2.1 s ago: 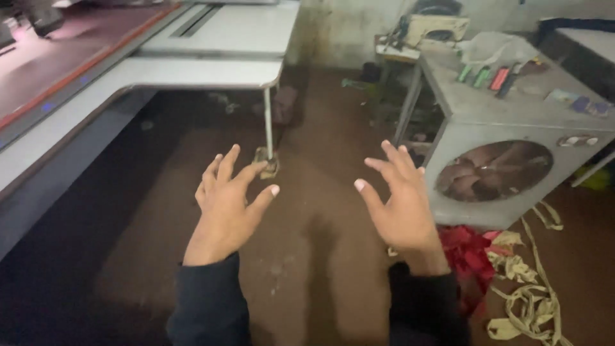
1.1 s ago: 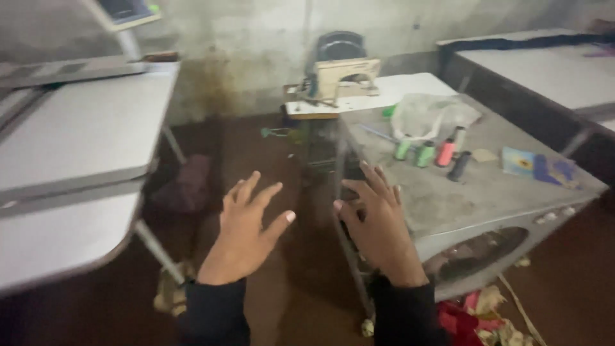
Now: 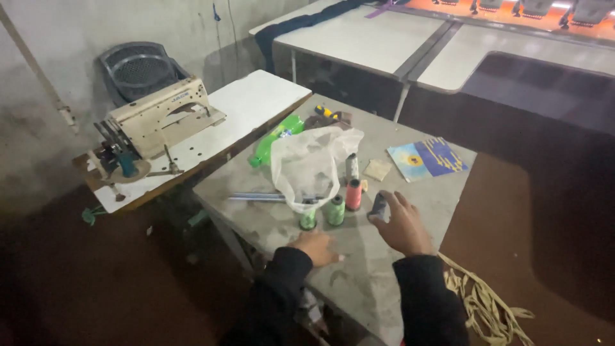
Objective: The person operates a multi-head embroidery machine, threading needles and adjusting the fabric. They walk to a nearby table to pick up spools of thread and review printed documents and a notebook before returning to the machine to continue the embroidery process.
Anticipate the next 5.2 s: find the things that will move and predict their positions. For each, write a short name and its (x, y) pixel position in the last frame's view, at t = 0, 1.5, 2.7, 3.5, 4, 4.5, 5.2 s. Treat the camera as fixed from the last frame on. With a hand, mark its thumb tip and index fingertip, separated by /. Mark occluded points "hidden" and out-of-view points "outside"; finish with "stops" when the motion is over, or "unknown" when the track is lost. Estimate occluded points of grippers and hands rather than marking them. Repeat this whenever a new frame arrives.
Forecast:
green thread spool: (307, 217) (309, 221) (355, 265) (353, 264) hidden hidden hidden
green thread spool: (336, 210) (336, 210) (369, 238) (364, 231) (348, 229) hidden hidden
dark grey thread spool: (380, 206) (354, 196) (375, 272) (368, 265) (363, 260) hidden hidden
white thread spool: (352, 167) (353, 173) (388, 229) (384, 225) (366, 223) hidden hidden
left hand: (339, 254)/(334, 240) (310, 198)/(324, 189) (366, 247)/(366, 226) (365, 253)/(363, 219) (248, 213)/(233, 190) outside outside
right hand: (372, 220)/(382, 194) (352, 177)/(352, 168) (378, 245)/(387, 242) (366, 262)/(374, 233) (279, 207)/(296, 182) (44, 228)/(53, 199) outside

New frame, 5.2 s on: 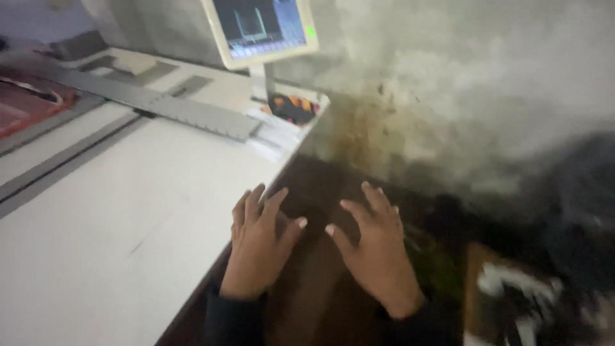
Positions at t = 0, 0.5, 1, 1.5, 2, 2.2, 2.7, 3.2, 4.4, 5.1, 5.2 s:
printed paper sheets: (271, 135) (271, 135) (271, 135) (265, 145) (273, 134) (272, 117) (275, 124) (257, 125) (263, 128) (268, 153) (268, 153)
left hand: (303, 224)/(284, 191) (276, 142)/(264, 131) (273, 158)/(263, 143) (278, 154)/(276, 155) (272, 143)/(270, 137) (278, 122)/(262, 110) (264, 108)/(251, 109) (243, 116)/(231, 121) (240, 120)/(219, 119) (298, 153)/(269, 145) (299, 155)/(271, 146)
right hand: (331, 231)/(342, 203) (287, 150)/(290, 138) (292, 172)/(275, 153) (298, 151)/(298, 152) (303, 124)/(301, 128) (298, 106)/(296, 108) (280, 77)/(273, 74) (273, 111)/(270, 110) (272, 114)/(276, 116) (281, 132)/(283, 129) (283, 133)/(285, 131)

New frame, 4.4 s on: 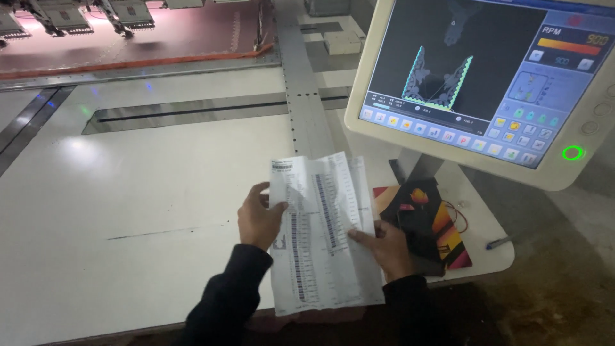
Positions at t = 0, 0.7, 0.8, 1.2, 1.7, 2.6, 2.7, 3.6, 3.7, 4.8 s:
printed paper sheets: (323, 234) (314, 258) (315, 259) (314, 261) (313, 261) (322, 271) (319, 270) (304, 267) (310, 270) (319, 269)
left hand: (289, 207)/(271, 185) (340, 305)/(327, 251) (340, 308)/(327, 253) (337, 312)/(328, 254) (349, 291)/(327, 259) (314, 253)/(316, 262) (312, 252)/(317, 262) (250, 239)/(259, 245) (282, 242)/(296, 247) (348, 310)/(345, 281)
right hand: (344, 232)/(359, 233) (351, 253)/(367, 248) (352, 257)/(366, 252) (352, 264)/(365, 251) (343, 263)/(347, 262) (350, 255)/(377, 241) (350, 256)/(382, 240) (354, 252)/(363, 244) (351, 248)/(357, 243) (354, 256)/(370, 247)

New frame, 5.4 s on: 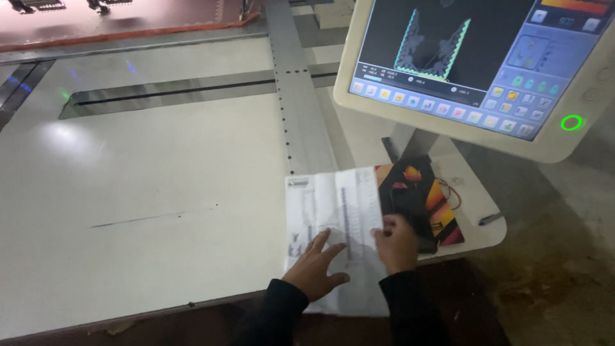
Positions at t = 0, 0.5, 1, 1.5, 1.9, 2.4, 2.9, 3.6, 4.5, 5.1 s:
printed paper sheets: (335, 240) (390, 214) (395, 213) (398, 211) (400, 211) (401, 210) (403, 208) (392, 208) (394, 203) (398, 204)
notebook with colorful cover: (420, 204) (420, 204) (420, 204) (420, 204) (420, 204) (420, 204) (420, 204) (420, 200) (430, 193) (470, 193)
blue pen: (491, 219) (491, 219) (491, 219) (488, 222) (487, 223) (472, 208) (453, 204) (451, 210) (470, 203) (544, 210)
left hand: (347, 281)/(344, 246) (369, 290)/(367, 251) (381, 287)/(385, 247) (385, 283)/(387, 247) (385, 285)/(387, 245) (392, 283)/(397, 241) (427, 275)/(449, 242) (418, 261)/(446, 233) (424, 251)/(441, 227) (438, 274)/(428, 227)
right hand: (374, 231)/(381, 223) (421, 209)/(422, 203) (461, 217)/(457, 209) (496, 229)/(486, 219) (491, 227)/(484, 218) (473, 212)/(472, 207) (437, 207)/(446, 214) (430, 216)/(451, 216) (474, 199)/(468, 210) (523, 201)/(525, 211)

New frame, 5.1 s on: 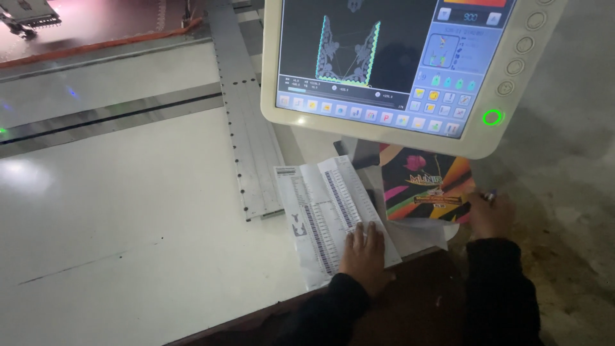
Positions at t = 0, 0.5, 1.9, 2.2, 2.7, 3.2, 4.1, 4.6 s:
printed paper sheets: (332, 220) (308, 325) stops
notebook with colorful cover: (427, 185) (374, 198) (294, 238) (286, 237) stops
blue pen: (489, 197) (432, 210) (307, 221) (308, 243) (348, 248) (359, 243) (298, 283) (319, 266)
left hand: (393, 277)/(380, 230) (341, 192)/(359, 207) (250, 200)/(266, 204) (252, 229)/(256, 228) (238, 245)/(255, 242) (244, 242)/(257, 242) (220, 229)/(255, 231) (216, 230)/(244, 220)
right hand: (466, 192)/(470, 202) (412, 204)/(410, 215) (274, 228)/(274, 224) (294, 249)/(299, 235) (329, 253)/(365, 222) (336, 251)/(374, 227) (277, 281)/(270, 260) (282, 269)/(291, 263)

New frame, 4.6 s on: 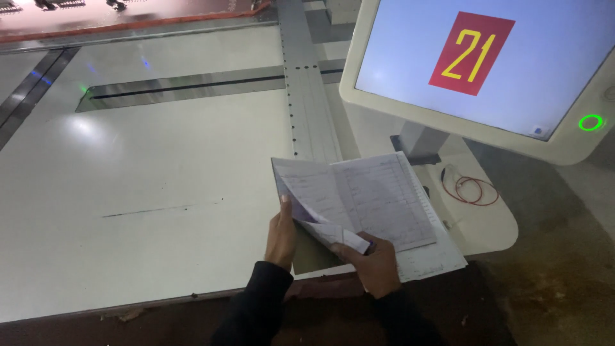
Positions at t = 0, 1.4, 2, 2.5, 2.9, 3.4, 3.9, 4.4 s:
blue pen: (369, 249) (383, 240) (325, 283) (378, 251) (460, 233) (329, 271) (337, 261) (365, 249)
left hand: (284, 196)/(304, 194) (281, 200)/(307, 206) (277, 202)/(303, 205) (284, 202)/(309, 208) (281, 203)/(305, 208) (275, 197)/(301, 201) (277, 196)/(307, 202) (284, 195)/(307, 199)
right hand: (334, 245)/(341, 242) (360, 234)/(362, 237) (316, 278)/(306, 262) (348, 248)/(358, 250) (432, 220)/(446, 221) (309, 266)/(307, 266) (316, 258)/(313, 256) (334, 252)/(347, 254)

